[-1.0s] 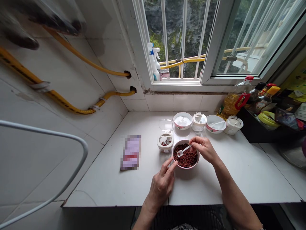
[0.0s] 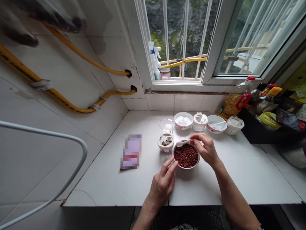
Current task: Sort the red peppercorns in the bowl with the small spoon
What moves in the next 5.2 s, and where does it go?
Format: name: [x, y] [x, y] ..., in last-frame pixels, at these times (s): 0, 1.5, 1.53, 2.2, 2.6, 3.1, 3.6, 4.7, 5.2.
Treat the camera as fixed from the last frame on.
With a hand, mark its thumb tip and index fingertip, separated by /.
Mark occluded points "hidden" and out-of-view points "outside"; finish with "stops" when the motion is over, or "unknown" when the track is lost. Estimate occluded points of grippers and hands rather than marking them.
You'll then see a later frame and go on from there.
small white plastic spoon: [184, 142] [183, 152] [183, 152] [182, 153] [183, 151] [183, 150] [174, 136] [185, 148] [185, 149]
right hand: [194, 139]/[189, 140] [191, 146]/[188, 150] [191, 146]/[188, 150] [190, 146]/[187, 150] [191, 144]/[188, 147] [191, 144]/[189, 145] [185, 137]/[180, 138] [192, 142]/[188, 145] [193, 142]/[188, 146]

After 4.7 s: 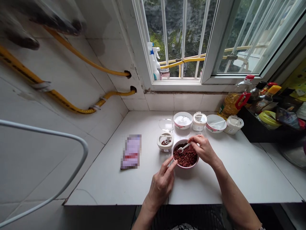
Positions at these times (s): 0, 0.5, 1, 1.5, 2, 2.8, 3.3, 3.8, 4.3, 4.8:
small white plastic spoon: [184, 148] [184, 148] [185, 148] [185, 146] [173, 137] [182, 149] [182, 148] [171, 139] [181, 150] [183, 148]
right hand: [191, 142]/[187, 145] [192, 142]/[187, 146] [192, 142]/[188, 146] [192, 139]/[191, 141] [184, 139]/[180, 140] [189, 143]/[187, 146] [190, 141]/[188, 143] [181, 140]/[176, 142] [189, 144]/[185, 148] [190, 142]/[187, 146]

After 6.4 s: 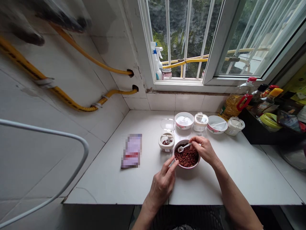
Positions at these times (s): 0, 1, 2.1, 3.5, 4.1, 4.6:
small white plastic spoon: [185, 147] [184, 148] [174, 140] [184, 149] [185, 149] [183, 150]
right hand: [192, 141]/[189, 146] [192, 142]/[188, 146] [183, 141]/[179, 142] [192, 143]/[190, 145] [192, 143]/[190, 145] [190, 144]/[188, 147]

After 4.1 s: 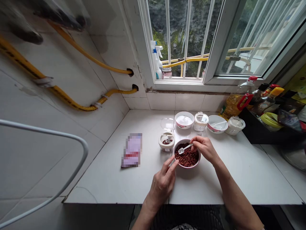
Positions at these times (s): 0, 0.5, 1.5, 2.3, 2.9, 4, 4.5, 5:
small white plastic spoon: [185, 148] [183, 150] [182, 150] [173, 140] [182, 151] [184, 148] [171, 139] [191, 152]
right hand: [192, 143]/[190, 144] [190, 144]/[188, 147] [189, 144]/[187, 146] [183, 141]/[178, 143] [190, 144]/[187, 149] [191, 141]/[190, 143] [182, 140]/[176, 142] [198, 143]/[196, 147]

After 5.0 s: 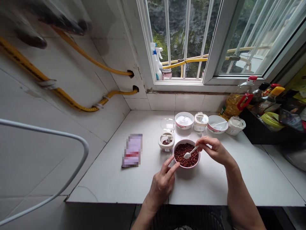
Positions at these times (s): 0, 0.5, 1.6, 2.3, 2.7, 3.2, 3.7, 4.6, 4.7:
small white plastic spoon: [190, 153] [186, 152] [185, 148] [185, 150] [186, 150] [176, 136] [185, 145] [183, 148] [184, 148]
right hand: [198, 144]/[195, 147] [191, 145]/[188, 150] [193, 141]/[190, 145] [192, 143]/[190, 145] [193, 142]/[191, 144] [185, 137]/[182, 137] [194, 139]/[189, 141] stops

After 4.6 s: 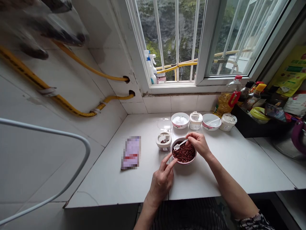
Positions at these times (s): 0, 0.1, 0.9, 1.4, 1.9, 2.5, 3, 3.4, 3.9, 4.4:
small white plastic spoon: [180, 145] [180, 145] [170, 138] [179, 148] [181, 145] [181, 145] [175, 136] [171, 139] [179, 147] [179, 148]
right hand: [187, 137]/[185, 139] [187, 137]/[185, 139] [181, 139]/[175, 140] [186, 142]/[183, 145] [188, 139]/[185, 141] [188, 138]/[185, 140] [184, 135]/[181, 135] [182, 141]/[175, 140] [185, 142]/[181, 144] [186, 143]/[182, 144]

